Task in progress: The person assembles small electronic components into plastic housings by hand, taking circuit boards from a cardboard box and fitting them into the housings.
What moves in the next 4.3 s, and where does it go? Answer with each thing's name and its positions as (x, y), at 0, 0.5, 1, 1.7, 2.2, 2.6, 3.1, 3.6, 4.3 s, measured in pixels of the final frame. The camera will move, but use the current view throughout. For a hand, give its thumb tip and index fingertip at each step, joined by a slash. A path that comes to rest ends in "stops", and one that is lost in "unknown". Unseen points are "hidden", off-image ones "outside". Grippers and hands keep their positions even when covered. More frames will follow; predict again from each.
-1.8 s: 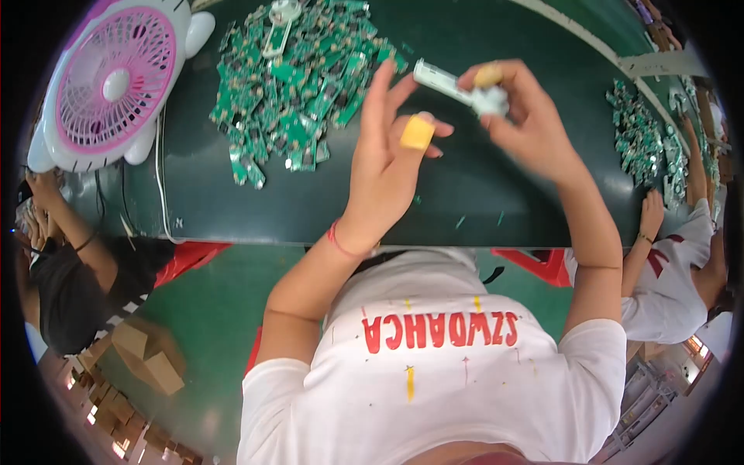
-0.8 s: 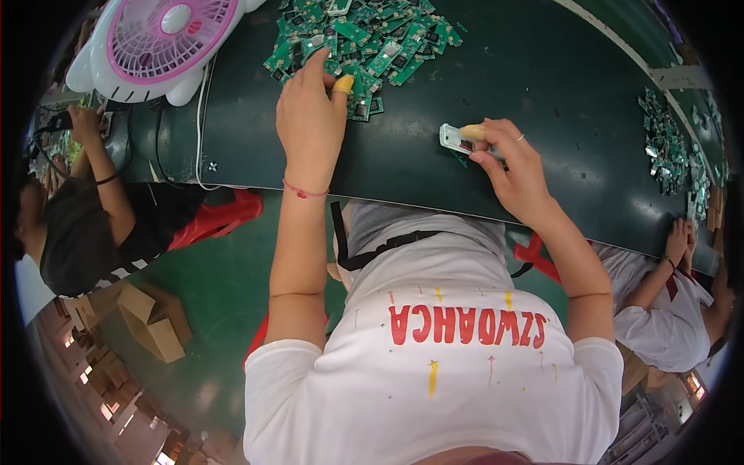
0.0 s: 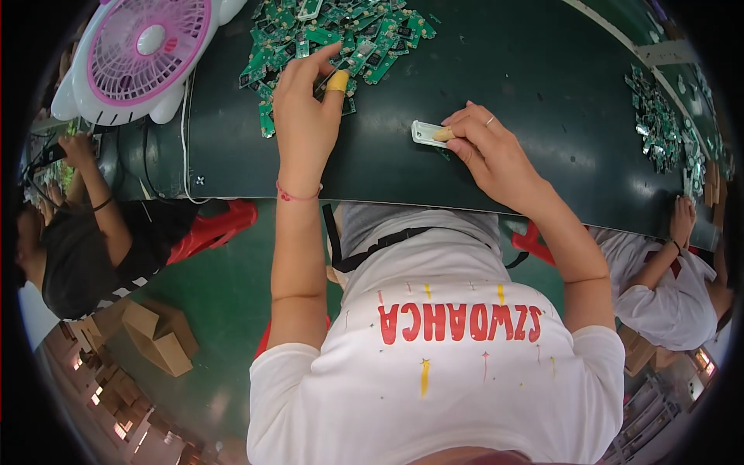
white plastic fan housing: (439, 136) (459, 143) (451, 150) (487, 163) (504, 179) (503, 186) (451, 164) (447, 120) (435, 97)
green circuit board: (325, 79) (422, 104) (419, 112) (458, 123) (467, 134) (462, 120) (455, 103) (458, 96) (446, 124)
left hand: (340, 81)/(343, 50) (429, 115)/(450, 92) (430, 124)/(457, 95) (435, 130)/(481, 82) (436, 132)/(491, 94) (433, 137)/(491, 97) (446, 121)/(476, 132) (455, 114)/(437, 62) (434, 94)/(413, 37)
right hand: (452, 145)/(448, 134) (467, 118)/(458, 127) (456, 127)/(455, 125) (476, 111)/(457, 125) (487, 127)/(470, 137) (484, 132)/(471, 141) (472, 129)/(476, 127) (492, 95)/(479, 80) (456, 122)/(460, 93)

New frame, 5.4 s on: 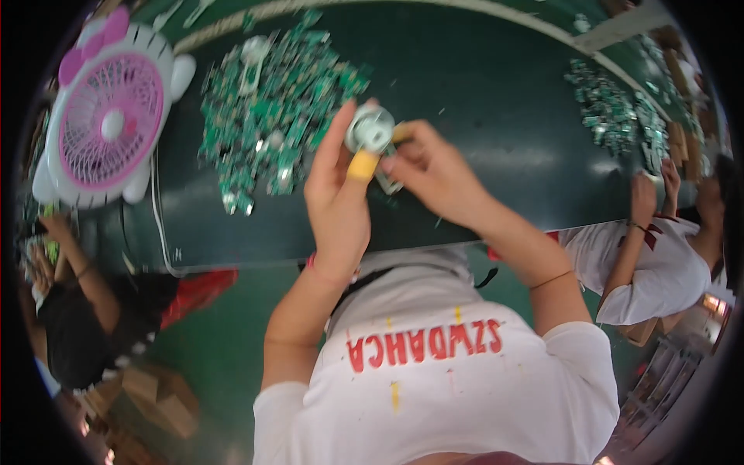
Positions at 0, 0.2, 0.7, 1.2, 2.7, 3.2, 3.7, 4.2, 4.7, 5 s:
white plastic fan housing: (377, 145) (365, 153) (384, 110) (368, 115) outside outside outside hidden hidden hidden
white plastic fan housing: hidden hidden hidden hidden outside outside outside (395, 40) (406, 200) (407, 203)
left hand: (366, 149)/(342, 105) (375, 151)/(335, 105) (381, 138)/(380, 122) (371, 140)/(364, 131) (386, 165)/(396, 137) (397, 162)/(404, 140) (396, 181)/(406, 155) (408, 177)/(414, 155) (310, 148)/(311, 119) (344, 177)/(350, 149)
right hand: (380, 167)/(390, 144) (373, 176)/(383, 169) (397, 132)/(401, 112) (379, 141)/(383, 126) outside outside outside (465, 63)/(458, 47) (422, 201)/(415, 193) (421, 198)/(417, 190)

